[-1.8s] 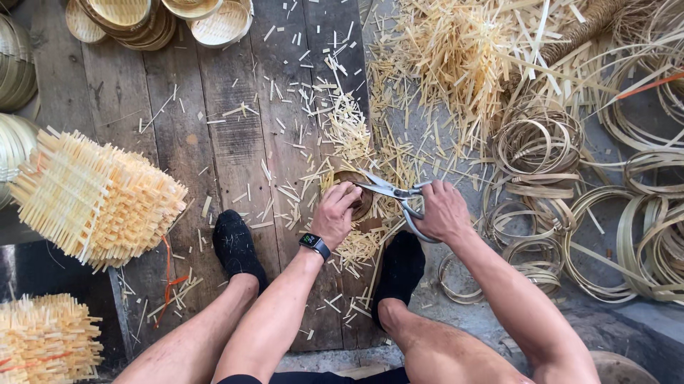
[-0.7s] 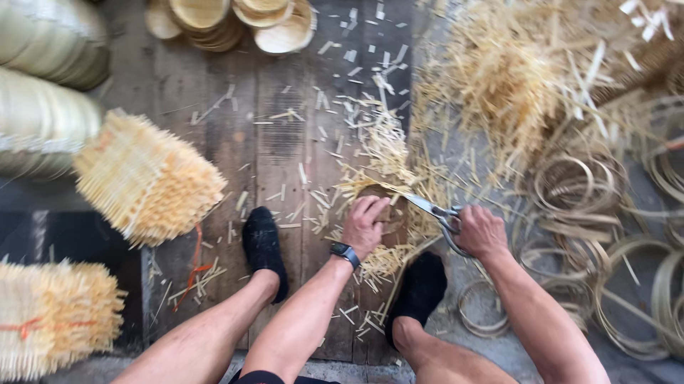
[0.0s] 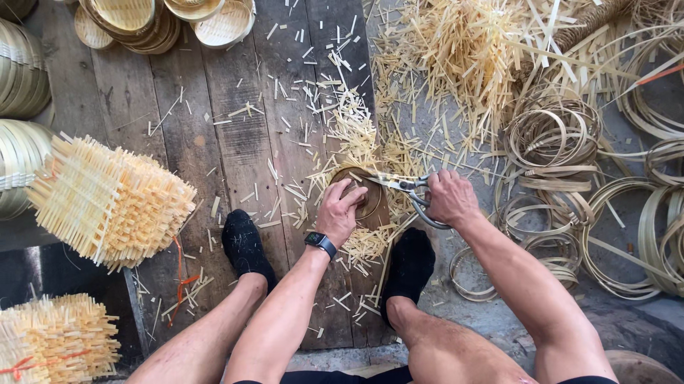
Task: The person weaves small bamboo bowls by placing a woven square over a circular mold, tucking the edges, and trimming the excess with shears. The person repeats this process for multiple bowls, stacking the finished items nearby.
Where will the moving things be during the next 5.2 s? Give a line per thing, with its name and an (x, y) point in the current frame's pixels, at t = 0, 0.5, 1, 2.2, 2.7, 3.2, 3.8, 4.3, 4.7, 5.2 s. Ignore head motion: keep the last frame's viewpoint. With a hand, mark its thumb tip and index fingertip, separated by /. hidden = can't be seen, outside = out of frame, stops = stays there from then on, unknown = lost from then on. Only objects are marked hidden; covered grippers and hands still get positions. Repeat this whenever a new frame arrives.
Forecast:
metal shears: (408, 187) (411, 188) (409, 189) (411, 185) (406, 187) (432, 160) stops
round wooden mold with block handle: (356, 192) (355, 194) (355, 192) (351, 193) (353, 198) (345, 199) (368, 206) (352, 200) (361, 202) (387, 213)
small woven bamboo bowl: (355, 190) (355, 192) (355, 191) (351, 192) (353, 196) (344, 198) (371, 206) (352, 201) (357, 201) (319, 141)
left hand: (353, 204)/(362, 184) (345, 207)/(357, 182) (363, 209)/(356, 181) (362, 208)/(361, 178) (353, 211)/(371, 193) (328, 184)/(321, 177) (352, 187)/(350, 186) (337, 206)/(339, 209) (351, 196)/(350, 188) (294, 144)/(300, 140)
right hand: (425, 196)/(436, 184) (430, 192)/(441, 189) (432, 197)/(439, 190) (422, 199)/(442, 180) (417, 201)/(436, 186) (433, 189)/(450, 167) (388, 199)/(386, 202) (370, 197)/(372, 202) (357, 213)/(372, 205) (394, 203)/(394, 206)

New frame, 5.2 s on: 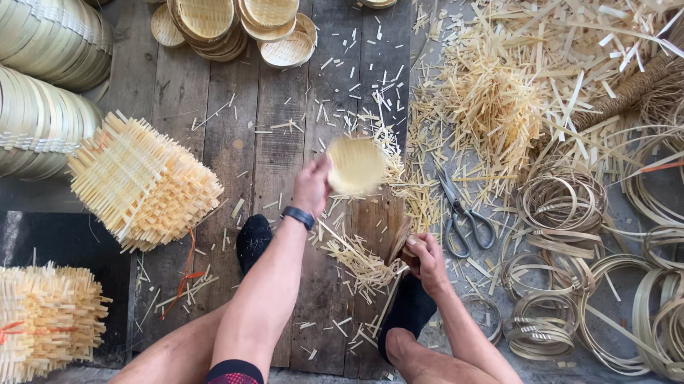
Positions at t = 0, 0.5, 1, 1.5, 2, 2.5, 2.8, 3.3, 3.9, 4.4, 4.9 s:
round wooden mold with block handle: (404, 247) (384, 237) (374, 226) (372, 225) (370, 224) (370, 227) (370, 227) (372, 224) hidden hidden hidden
woven bamboo square: (121, 171) (121, 171) (125, 159) (122, 153) (218, 156) (282, 170) (286, 167) (260, 102) (372, 218) (386, 216) (399, 234)
woven bamboo square: hidden hidden hidden (124, 157) (222, 160) (286, 173) (289, 170) (299, 149) stops
left hand: (332, 162)/(337, 160) (373, 222)/(374, 227) (148, 149)/(104, 154) (94, 166)/(92, 171) (209, 152)/(204, 160) (263, 183)/(245, 151) (296, 205)/(286, 169) (266, 155)/(265, 142) (350, 221)/(346, 210) (356, 220)/(351, 209) (349, 195)/(342, 185)
right hand: (412, 240)/(411, 242) (408, 232)/(395, 232) (396, 236)/(389, 241) (396, 236)/(392, 245) (394, 239)/(390, 246) (395, 241)/(390, 249) (395, 241)/(389, 248) (417, 227)/(412, 226) (392, 227)/(396, 223) (424, 219)/(431, 216) (576, 213)/(584, 214)

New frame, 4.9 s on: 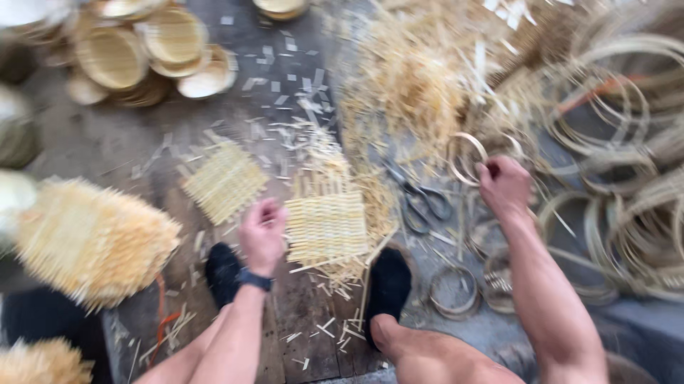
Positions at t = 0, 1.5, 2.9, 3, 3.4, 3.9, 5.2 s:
woven bamboo square: (326, 224) (326, 224) (326, 224) (326, 224) (326, 224) (326, 224) (317, 238)
small bamboo ring: (467, 159) (336, 213) (333, 227) (332, 228) (330, 225) (328, 221) (339, 221)
left hand: (282, 212)/(274, 205) (295, 198)/(324, 208) (306, 209)/(312, 226) (309, 209)/(314, 225) (307, 220)/(301, 212) (302, 222)/(298, 216) (312, 214)/(309, 215)
right hand: (478, 163)/(485, 161) (336, 215)/(339, 196) (352, 202)/(362, 226) (351, 200)/(367, 223) (355, 213)/(353, 210) (354, 214)/(355, 209) (359, 213)/(364, 209)

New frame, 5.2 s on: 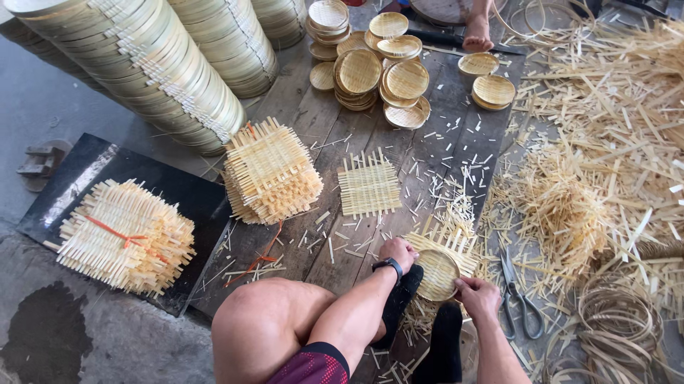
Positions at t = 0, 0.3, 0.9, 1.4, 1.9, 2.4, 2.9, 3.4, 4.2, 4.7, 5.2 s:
metal shears: (512, 290) (512, 290) (512, 290) (512, 290) (512, 290) (512, 290) (512, 290) (512, 290) (492, 324) (466, 299) (466, 293)
round wooden mold with block handle: hidden hidden hidden hidden hidden hidden hidden (444, 252) (438, 256) (433, 264) (433, 270)
woven bamboo square: (438, 269) (439, 269) (454, 264) (478, 278) (493, 282) (462, 281) (453, 285) (490, 274) (511, 251) (495, 248) (500, 254)
small bamboo ring: (434, 275) (437, 275) (439, 280) (427, 279) (426, 272) (414, 278) (420, 275) (445, 251) (439, 254) (434, 262) (434, 269)
left hand: (417, 254)/(413, 254) (419, 255)/(414, 255) (444, 254)/(447, 254) (433, 254)/(426, 252) (426, 244)/(421, 241) (422, 249)/(418, 253) (415, 251)/(411, 249) (425, 264)/(432, 261) (430, 271)/(444, 251) (439, 276)/(435, 252) (432, 284)/(440, 261)
right hand: (457, 281)/(461, 282) (457, 279)/(460, 279) (428, 290)/(419, 303) (455, 269)/(454, 273) (453, 261)/(458, 261) (434, 259)/(436, 262) (565, 287)/(561, 289) outside (485, 348)/(485, 338) (454, 308)/(479, 317) (471, 312)/(484, 314)

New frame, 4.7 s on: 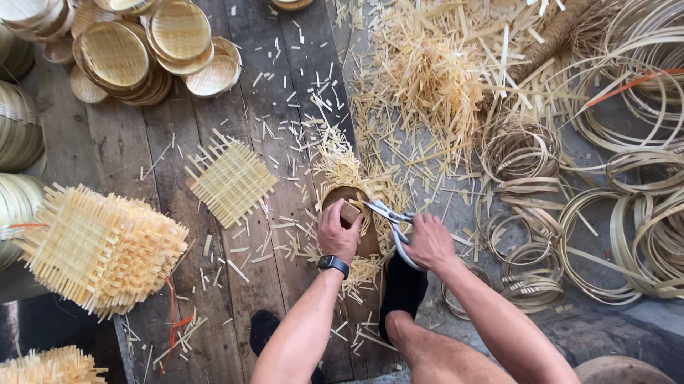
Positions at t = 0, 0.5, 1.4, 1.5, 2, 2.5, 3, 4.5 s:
metal shears: (394, 220) (395, 209) (400, 208) (405, 210) (403, 207) (411, 211) (399, 209) (409, 207)
woven bamboo square: (347, 207) (351, 213) (357, 216) (354, 216) (357, 218) (353, 215) stops
small bamboo ring: (347, 208) (351, 214) (357, 216) (354, 216) (357, 218) (353, 215) stops
left hand: (360, 216)/(342, 199) (359, 228)/(351, 204) (356, 226)/(351, 205) (350, 228)/(350, 206) (365, 230)/(357, 207) (359, 223)/(341, 200) (354, 229)/(353, 205) (360, 237)/(359, 210)
right hand: (391, 234)/(418, 221) (412, 220)/(424, 212) (422, 215)/(432, 210) (425, 215)/(433, 210) (423, 213)/(431, 205) (426, 215)/(431, 221) (421, 213)/(429, 210) (419, 220)/(434, 210)

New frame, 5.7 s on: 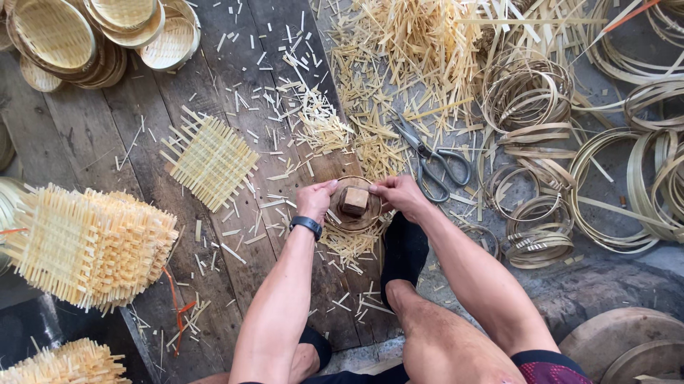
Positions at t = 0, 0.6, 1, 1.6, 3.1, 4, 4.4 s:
round wooden mold with block handle: (355, 202) (348, 208) (355, 212) (359, 220) hidden hidden hidden
woven bamboo square: (354, 203) (345, 208) (334, 215) outside hidden hidden hidden
woven bamboo square: (213, 162) (213, 162) (213, 162) (213, 162) (327, 193) (331, 191) (329, 182)
small bamboo ring: (354, 203) (345, 208) (334, 215) outside hidden hidden hidden
left hand: (335, 180)/(333, 180) (331, 209)/(331, 200) (316, 198)/(327, 198) (248, 171)/(265, 173) (306, 213)/(302, 201) (310, 212)/(304, 201) (291, 199)/(277, 189)
right hand: (372, 189)/(373, 193) (370, 200)/(381, 197) (351, 218)/(362, 209) (368, 219)/(365, 216) (354, 197)/(360, 193) (361, 194)/(371, 193) (557, 144)/(595, 132)

